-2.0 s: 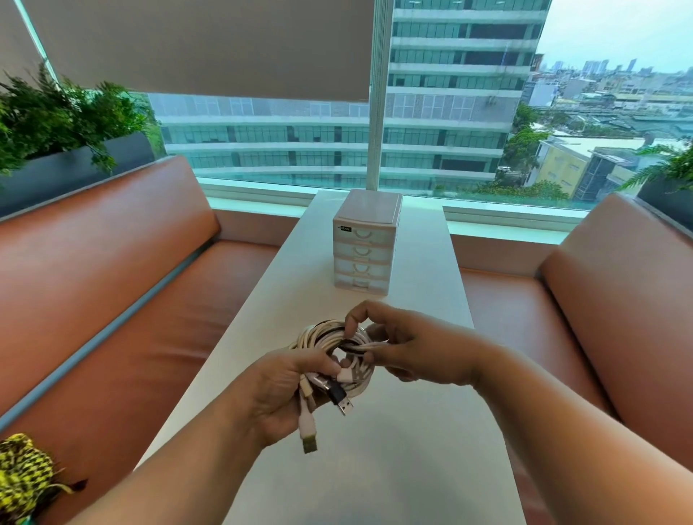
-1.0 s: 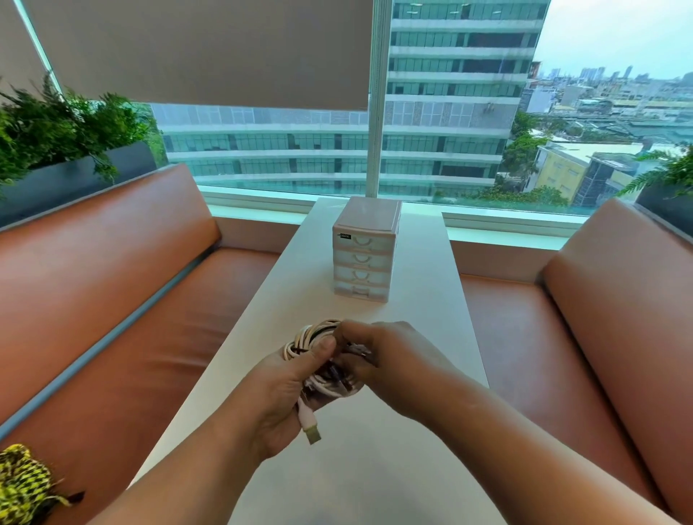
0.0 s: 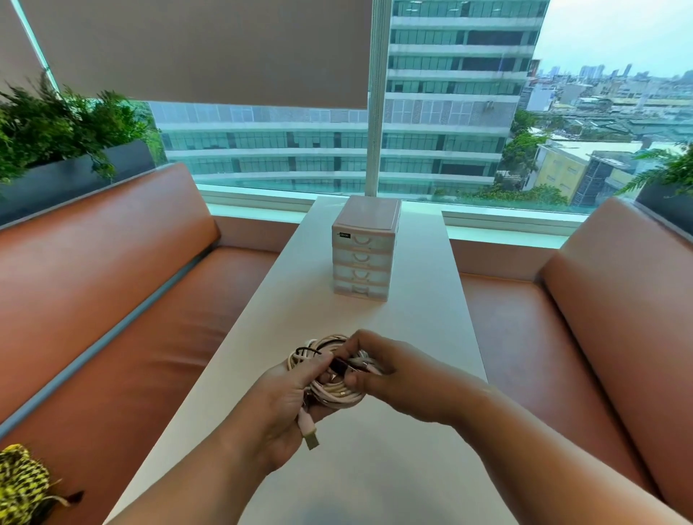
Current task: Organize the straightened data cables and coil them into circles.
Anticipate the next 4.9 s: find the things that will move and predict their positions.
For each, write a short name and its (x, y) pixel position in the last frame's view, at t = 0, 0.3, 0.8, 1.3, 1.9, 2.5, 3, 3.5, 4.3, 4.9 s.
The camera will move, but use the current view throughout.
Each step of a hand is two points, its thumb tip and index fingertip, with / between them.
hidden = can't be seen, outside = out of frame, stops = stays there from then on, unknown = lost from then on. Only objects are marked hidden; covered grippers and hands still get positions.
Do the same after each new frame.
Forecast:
bundle of white, pink and black data cables: (334, 371) (335, 373) (334, 362) (334, 366) (333, 365) (338, 368) (337, 371) (347, 383) (344, 375) (342, 368)
left hand: (331, 356)/(347, 356) (344, 359)/(349, 350) (330, 362)/(337, 344) (336, 353)/(333, 338) (335, 354)/(335, 340) (348, 364)/(341, 347) (354, 379)/(348, 347) (349, 369)/(355, 363) (353, 380)/(351, 351) (338, 361)/(343, 337)
right hand: (341, 374)/(337, 363) (341, 373)/(349, 366) (345, 363)/(347, 344) (343, 361)/(343, 345) (348, 373)/(341, 326) (352, 366)/(352, 346) (337, 366)/(340, 344) (352, 374)/(351, 353) (346, 378)/(360, 377) (360, 384)/(360, 382)

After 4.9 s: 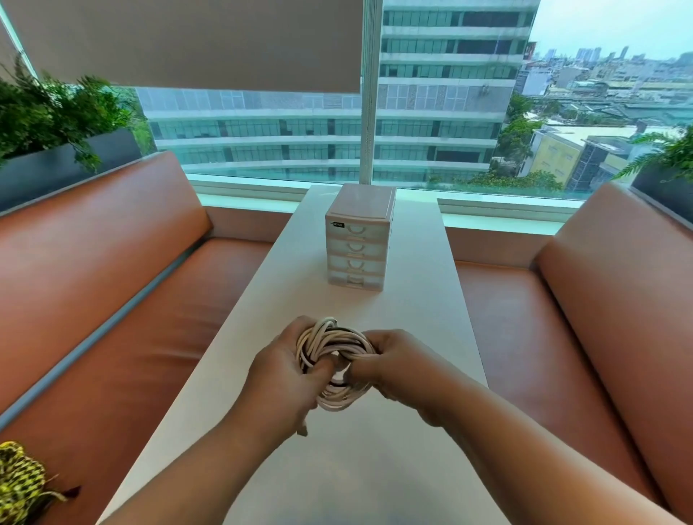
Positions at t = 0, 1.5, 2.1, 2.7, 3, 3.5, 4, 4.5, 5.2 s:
bundle of white, pink and black data cables: (336, 363) (346, 376) (339, 380) (335, 368) (337, 375) (340, 377) (336, 375) (341, 388) (342, 388)
left hand: (332, 356)/(337, 331) (327, 353)/(311, 337) (345, 364)/(341, 360) (331, 348)/(319, 347) (347, 363)/(333, 361) (332, 362)/(326, 358) (332, 381)/(341, 352) (346, 412)/(349, 372) (348, 401)/(344, 376)
right hand: (354, 378)/(354, 376) (350, 383)/(358, 379) (349, 393)/(352, 386) (325, 399)/(345, 385) (339, 376)/(356, 382) (339, 402)/(348, 397) (325, 382)/(345, 391) (340, 376)/(350, 393) (335, 380)/(354, 396)

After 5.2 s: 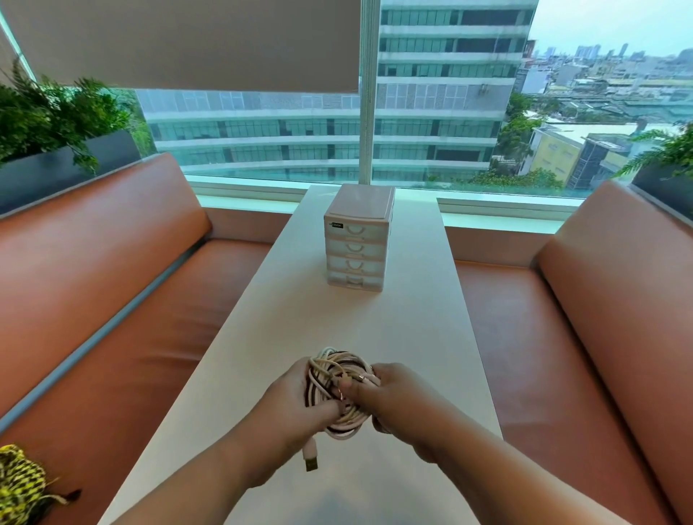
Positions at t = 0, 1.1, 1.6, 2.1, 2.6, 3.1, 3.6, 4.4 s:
bundle of white, pink and black data cables: (340, 391) (340, 389) (354, 402) (349, 402) (351, 412) (350, 417) (343, 417) (341, 429)
left hand: (346, 403)/(342, 378) (334, 380)/(337, 369) (356, 390)/(357, 375) (345, 390)/(350, 384) (351, 411)/(346, 403) (343, 404)/(330, 407) (336, 407)/(325, 405) (343, 412)/(330, 411)
right hand: (333, 382)/(353, 398) (344, 408)/(350, 403) (348, 410)/(348, 414) (343, 436)/(335, 420) (366, 417)/(354, 396) (362, 417)/(356, 404) (358, 419)/(350, 404) (346, 425)/(352, 421)

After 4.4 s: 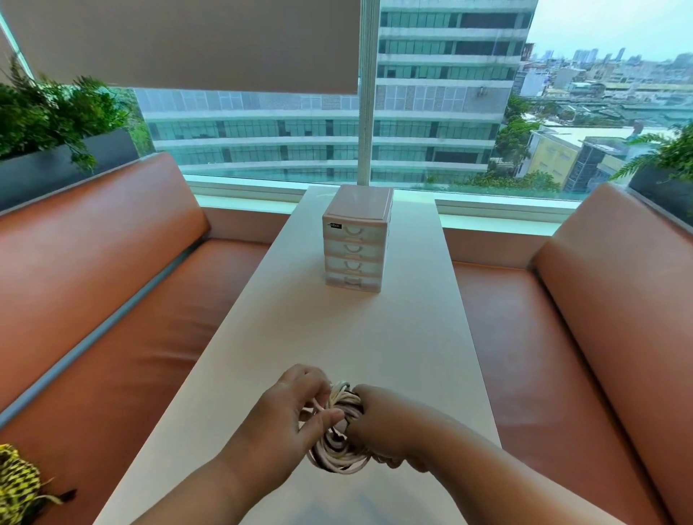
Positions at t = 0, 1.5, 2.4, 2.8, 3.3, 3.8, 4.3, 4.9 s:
bundle of white, pink and black data cables: (338, 429) (340, 395) (303, 362) (310, 386) (318, 399) (324, 390) (328, 387) (341, 409)
left hand: (341, 412)/(327, 411) (332, 388)/(325, 389) (314, 326)/(302, 346) (313, 326)/(313, 372) (316, 340)/(333, 379) (313, 336)/(334, 367) (313, 338)/(357, 373) (340, 376)/(349, 394)
right hand: (343, 425)/(349, 421) (358, 396)/(368, 404) (327, 381)/(340, 386) (344, 389)/(349, 400) (329, 400)/(375, 426) (345, 371)/(385, 402) (346, 375)/(351, 370) (348, 392)/(348, 369)

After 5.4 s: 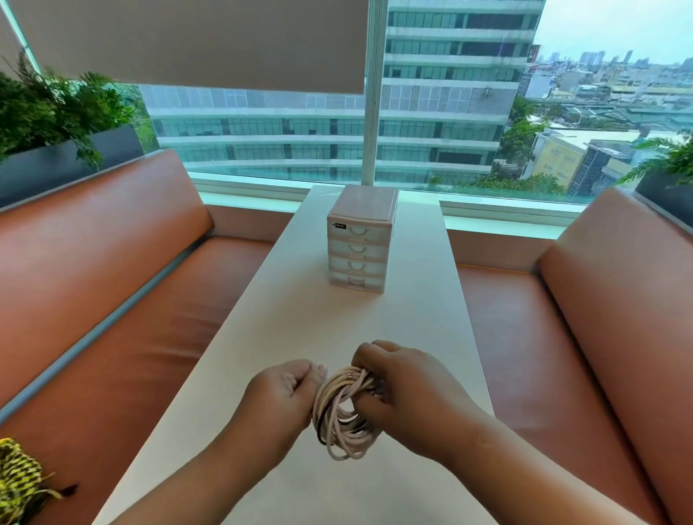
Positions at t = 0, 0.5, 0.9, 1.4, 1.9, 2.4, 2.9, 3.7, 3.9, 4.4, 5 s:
bundle of white, pink and black data cables: (345, 411) (344, 422) (358, 424) (342, 372) (346, 380) (340, 359) (338, 371) (337, 398) (346, 401) (344, 403) (342, 393)
left hand: (328, 362)/(318, 403) (324, 399)/(334, 419) (368, 394)/(356, 413) (334, 365)/(337, 365) (340, 371)/(345, 373) (340, 343)/(356, 341) (325, 344)/(306, 383) (345, 336)/(340, 385) (358, 349)/(356, 395) (353, 360)/(351, 401) (350, 375)/(350, 389)
right hand: (356, 391)/(356, 379) (352, 397)/(350, 389) (364, 390)/(354, 376) (367, 365)/(381, 383) (373, 370)/(407, 381) (361, 351)/(348, 375) (346, 355)/(368, 381) (342, 371)/(364, 381) (350, 373)/(370, 381) (346, 375)/(366, 383) (358, 363)/(350, 363)

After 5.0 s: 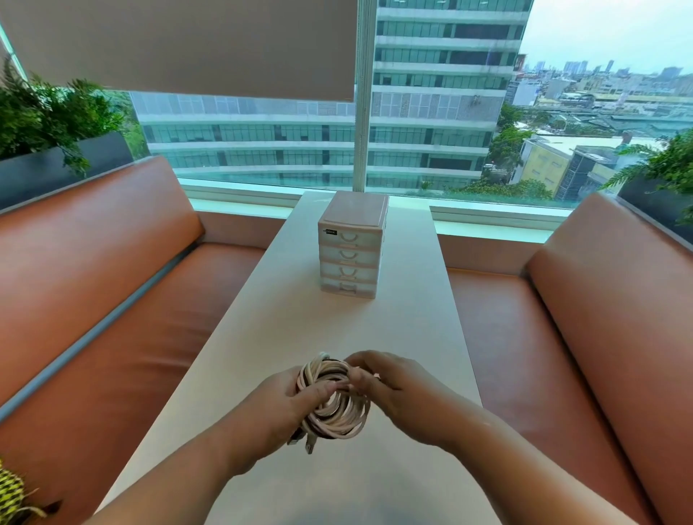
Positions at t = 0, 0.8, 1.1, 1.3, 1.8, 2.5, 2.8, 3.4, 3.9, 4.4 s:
bundle of white, pink and black data cables: (332, 399) (336, 407) (322, 397) (321, 392) (308, 376) (249, 358) (255, 353) (247, 362) (242, 362) (240, 359)
left hand: (340, 382)/(340, 396) (343, 372)/(346, 390) (319, 373)/(307, 365) (321, 374)/(305, 371) (282, 374)/(295, 377) (249, 344)/(261, 342) (253, 343)/(263, 333) (244, 359)/(263, 352) (245, 360)/(257, 358) (228, 367)/(250, 357)
right hand: (347, 369)/(341, 370) (342, 405)/(336, 399) (336, 396)/(328, 391) (334, 385)/(322, 374) (321, 373)/(312, 363) (272, 353)/(274, 351) (263, 342)/(272, 339) (243, 378)/(239, 381) (242, 374)/(229, 374) (244, 367)/(247, 360)

